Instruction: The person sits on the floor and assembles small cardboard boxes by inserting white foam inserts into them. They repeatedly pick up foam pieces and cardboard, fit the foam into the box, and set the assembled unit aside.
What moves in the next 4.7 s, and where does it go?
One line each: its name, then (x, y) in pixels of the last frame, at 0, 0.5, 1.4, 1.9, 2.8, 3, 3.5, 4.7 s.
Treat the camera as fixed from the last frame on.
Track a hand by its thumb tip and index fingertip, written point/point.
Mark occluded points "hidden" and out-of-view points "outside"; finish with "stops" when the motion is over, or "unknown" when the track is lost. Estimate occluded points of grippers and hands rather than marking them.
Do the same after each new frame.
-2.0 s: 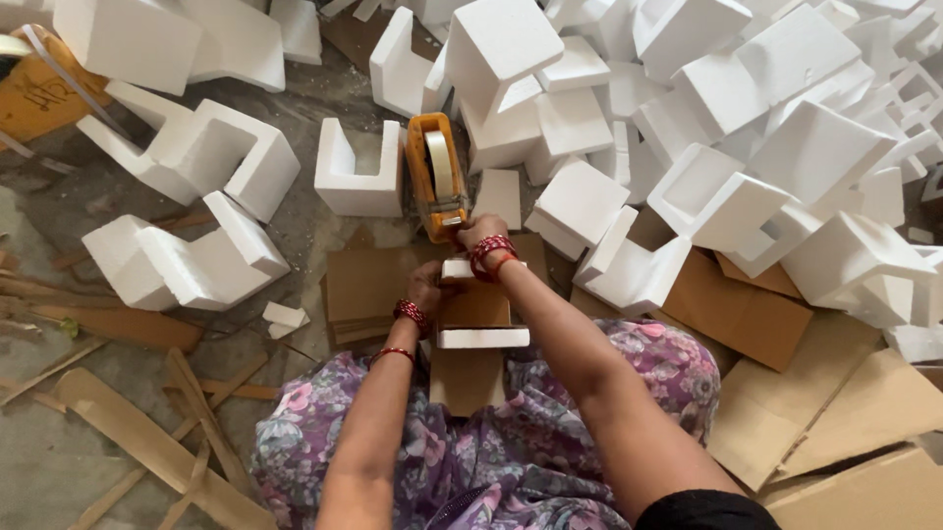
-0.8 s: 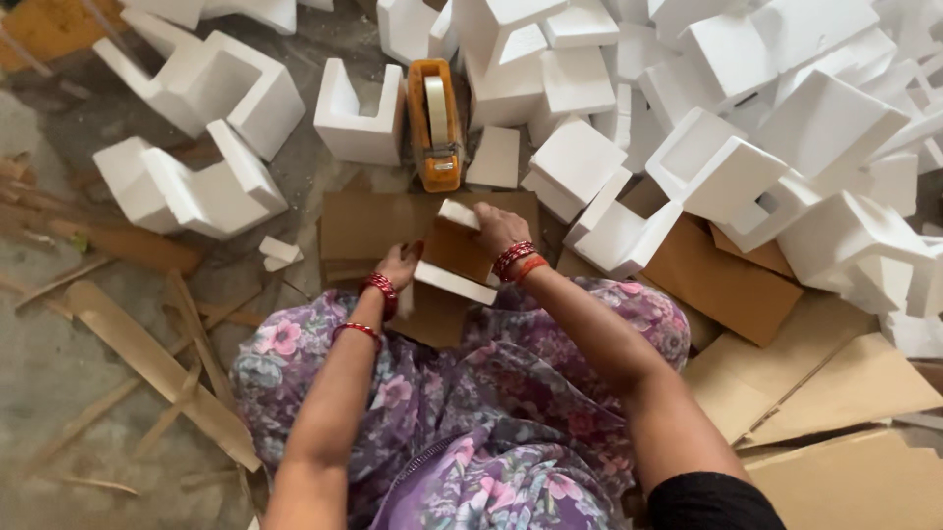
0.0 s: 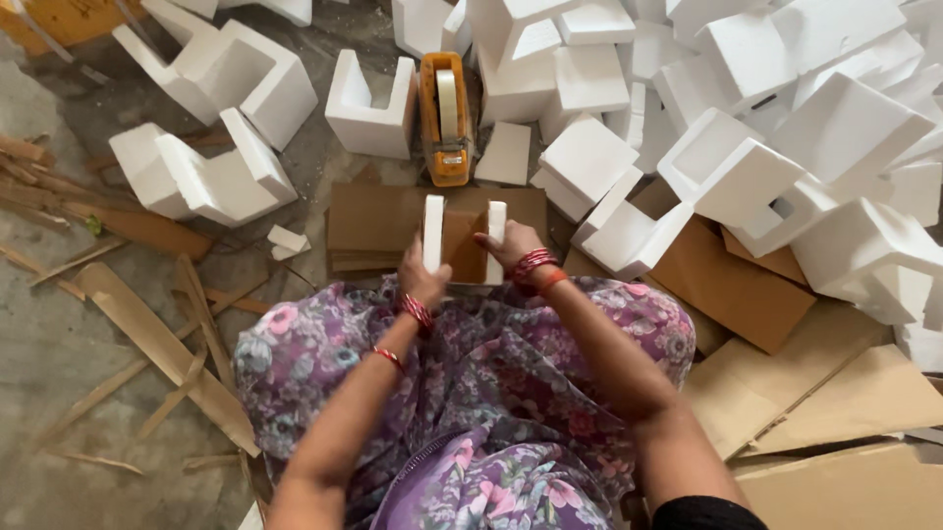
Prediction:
white U-shaped foam insert with cardboard lining and wrap: (464, 240) (447, 253) (449, 237) (445, 235) (449, 238) (448, 240) (450, 248) (444, 252)
left hand: (448, 265)/(418, 227) (416, 229)/(439, 200) (412, 219)/(427, 193) (423, 208)/(441, 187) (428, 215)/(452, 197) (428, 217)/(452, 198) (428, 220)/(449, 201) (423, 224)/(442, 206)
right hand: (475, 235)/(499, 239) (466, 227)/(468, 193) (468, 224)/(473, 179) (467, 196)/(462, 178) (469, 237)/(468, 241) (469, 246)/(468, 249) (470, 230)/(482, 221) (451, 207)/(454, 204)

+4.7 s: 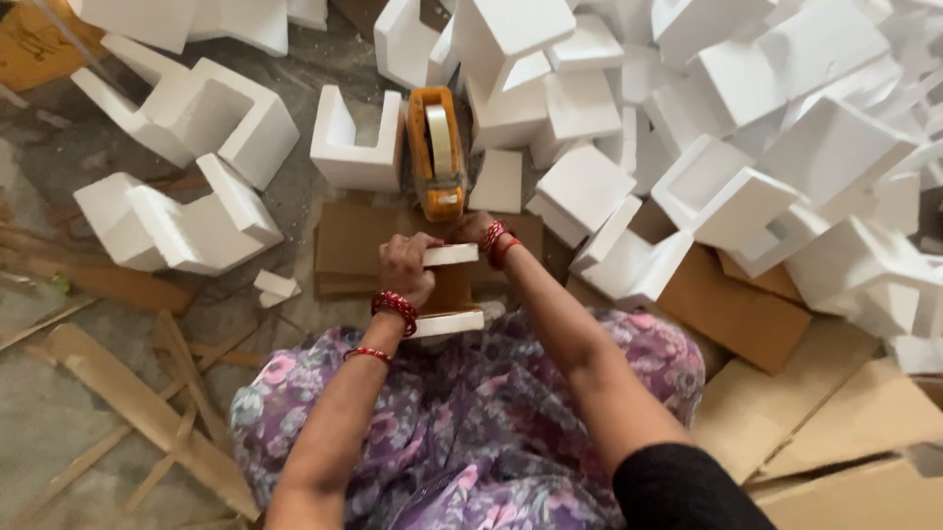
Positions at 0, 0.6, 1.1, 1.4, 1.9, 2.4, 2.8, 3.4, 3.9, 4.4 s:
white U-shaped foam insert with cardboard lining and wrap: (446, 289) (450, 291) (445, 286) (475, 281) (480, 267) (491, 273) (493, 274) (497, 286) (495, 296) (491, 293)
left hand: (425, 269)/(444, 248) (425, 268)/(437, 249) (407, 269)/(420, 244) (435, 257)/(447, 233) (457, 246)/(459, 220) (455, 250)/(466, 226) (457, 260)/(470, 227) (469, 266)/(465, 245) (473, 275)/(465, 254) (466, 266)/(459, 250)
right hand: (450, 237)/(452, 233) (463, 267)/(462, 216) (456, 271)/(469, 239) (517, 241)/(509, 191) (467, 198)/(470, 208) (479, 274)/(480, 279) (482, 270)/(490, 259) (485, 242)/(483, 239) (461, 208)/(463, 218) (462, 241)/(478, 236)

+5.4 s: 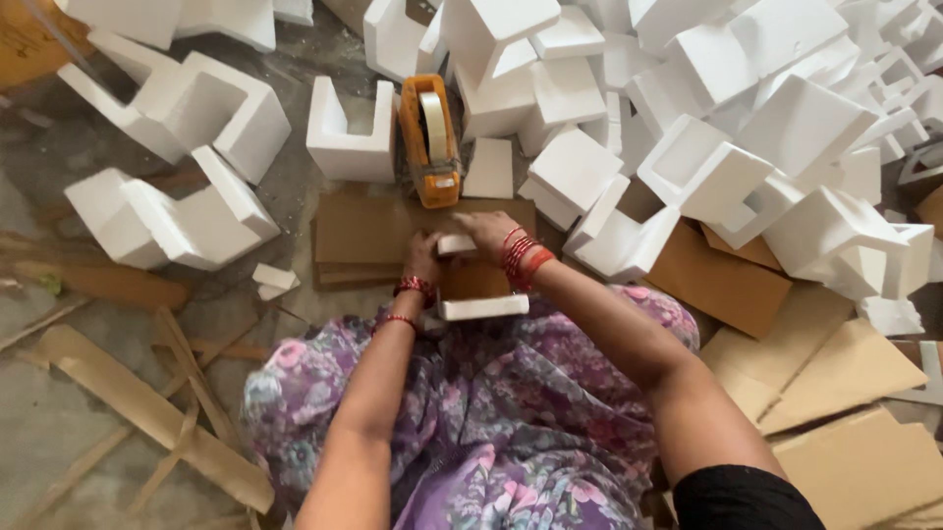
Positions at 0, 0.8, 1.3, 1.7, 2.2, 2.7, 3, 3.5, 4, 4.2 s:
white U-shaped foam insert with cardboard lining and wrap: (480, 277) (480, 260) (468, 248) (475, 249) (473, 247) (466, 268) (467, 269) (468, 303) (469, 313) (464, 310)
left hand: (453, 255)/(447, 236) (453, 248)/(446, 220) (451, 233)/(445, 212) (448, 235)/(445, 214) (444, 234)/(442, 214) (444, 256)/(435, 232) (446, 260)/(434, 234) (456, 295)/(455, 278) (461, 339)/(462, 339) (464, 338)/(466, 337)
right hand: (461, 250)/(462, 229) (468, 176)/(476, 180) (472, 226)/(472, 231) (471, 265)/(471, 251) (445, 262)/(446, 252) (449, 185)/(450, 198) (439, 191)/(442, 201) (457, 264)/(461, 258) (448, 253)/(457, 215) (446, 274)/(456, 227)

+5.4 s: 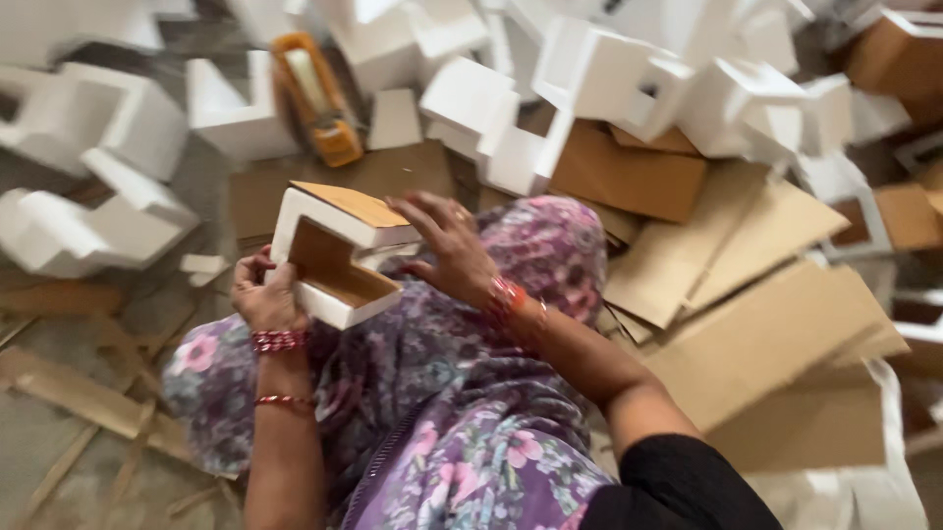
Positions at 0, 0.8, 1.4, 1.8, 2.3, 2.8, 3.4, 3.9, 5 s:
white U-shaped foam insert: (523, 152) (523, 152) (442, 79) (406, 132) (385, 168) (385, 176) (381, 180) (320, 208) (323, 206)
white U-shaped foam insert: (592, 71) (592, 71) (522, 50) (517, 91) (567, 87) stops
long brown cardboard strip: (339, 177) (339, 177) (321, 192) (328, 207) (334, 216) (322, 215) (316, 216) (276, 223) (273, 211)
left hand: (289, 262)/(270, 260) (244, 214)/(226, 200) (302, 247)/(285, 185) (304, 263)/(295, 195) (270, 240)/(249, 225) (264, 244)/(236, 228) (235, 245)/(195, 219) (287, 229)/(255, 210) (304, 226)/(251, 186)
right hand: (405, 269)/(401, 223) (566, 133)/(616, 96) (504, 75)/(514, 3) (436, 123)/(450, 88) (412, 161)/(416, 118) (409, 170)/(416, 132) (408, 176)/(412, 139) (346, 208)/(348, 161) (361, 197)/(368, 184)

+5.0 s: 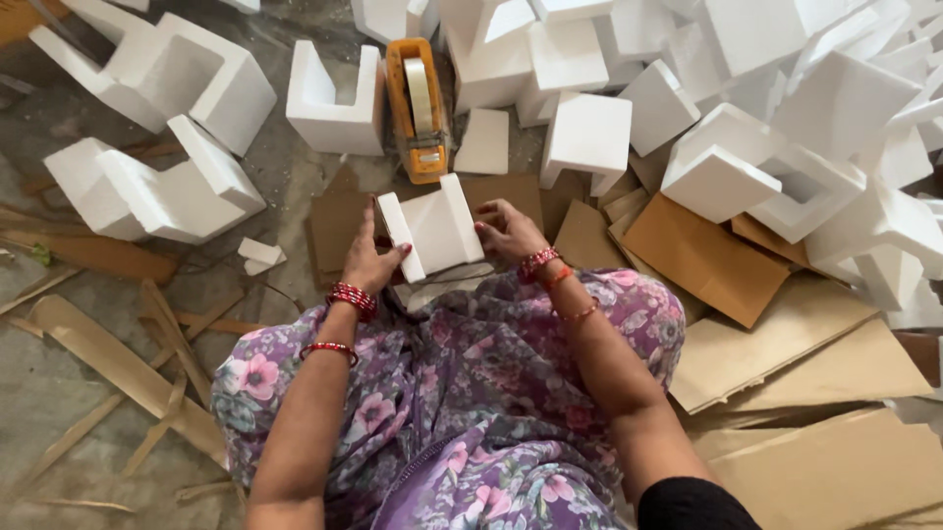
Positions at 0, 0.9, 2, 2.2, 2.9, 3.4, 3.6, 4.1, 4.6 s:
white U-shaped foam insert: (430, 228) (412, 223) (415, 221) (419, 221) (426, 219) (427, 220) (426, 224) (432, 225) (446, 234)
long brown cardboard strip: (382, 225) (419, 268) (423, 274) (429, 272) (428, 292) (427, 295) (428, 298) (436, 300) (432, 306)
left hand: (409, 248)/(366, 195) (388, 274)/(384, 208) (405, 274)/(412, 213) (407, 276)/(413, 213) (374, 202)/(371, 178) (400, 208)/(383, 179) (404, 207)/(389, 182) (413, 216)/(397, 197) (408, 212)/(421, 182)
right hand: (474, 231)/(481, 216) (431, 188)/(400, 174) (443, 222)/(446, 190) (445, 207)/(456, 159) (436, 195)/(444, 168) (441, 196)/(450, 165) (443, 197)/(451, 165) (450, 201)/(461, 172) (492, 205)/(494, 172)

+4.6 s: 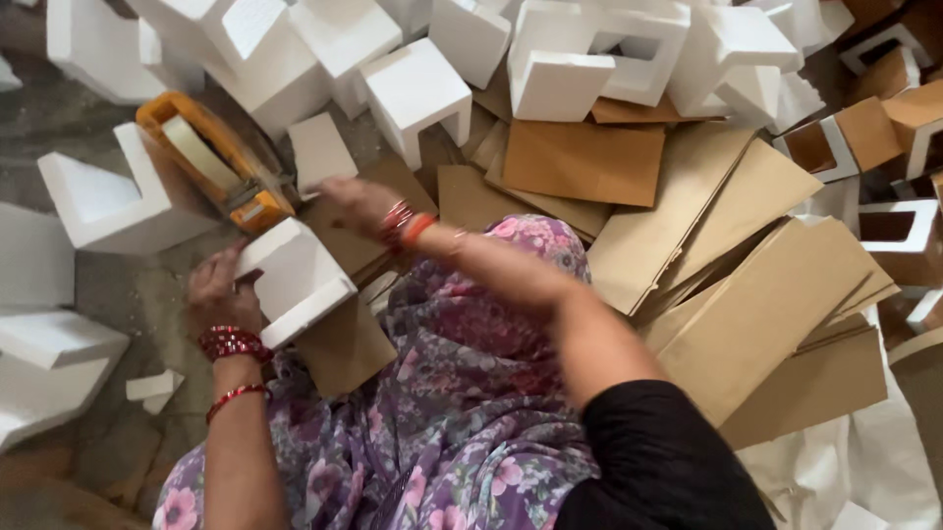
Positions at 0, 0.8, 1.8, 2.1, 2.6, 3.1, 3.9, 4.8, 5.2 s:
white U-shaped foam insert: (292, 280) (293, 278) (279, 306) (256, 312) (299, 307) (298, 270) (297, 267) (288, 279) (292, 281)
orange-brown cardboard sheet: (582, 162) (577, 178) (266, 243) (262, 243) (276, 252) (286, 272) (285, 273) (284, 285) (279, 290)
left hand: (250, 274)/(241, 241) (250, 272)/(243, 247) (244, 279)/(238, 260) (240, 264)/(226, 237) (248, 268)/(234, 251) (237, 273)/(233, 257) (246, 252)/(226, 244) (260, 259)/(245, 235) (257, 269)/(252, 242)
right hand: (336, 222)/(316, 190) (580, 216)/(567, 161) (293, 246)/(293, 232) (307, 247)/(301, 235) (310, 242)/(316, 243) (309, 252)/(330, 251) (326, 241)/(329, 240) (276, 250)/(254, 231) (270, 186)/(268, 174)

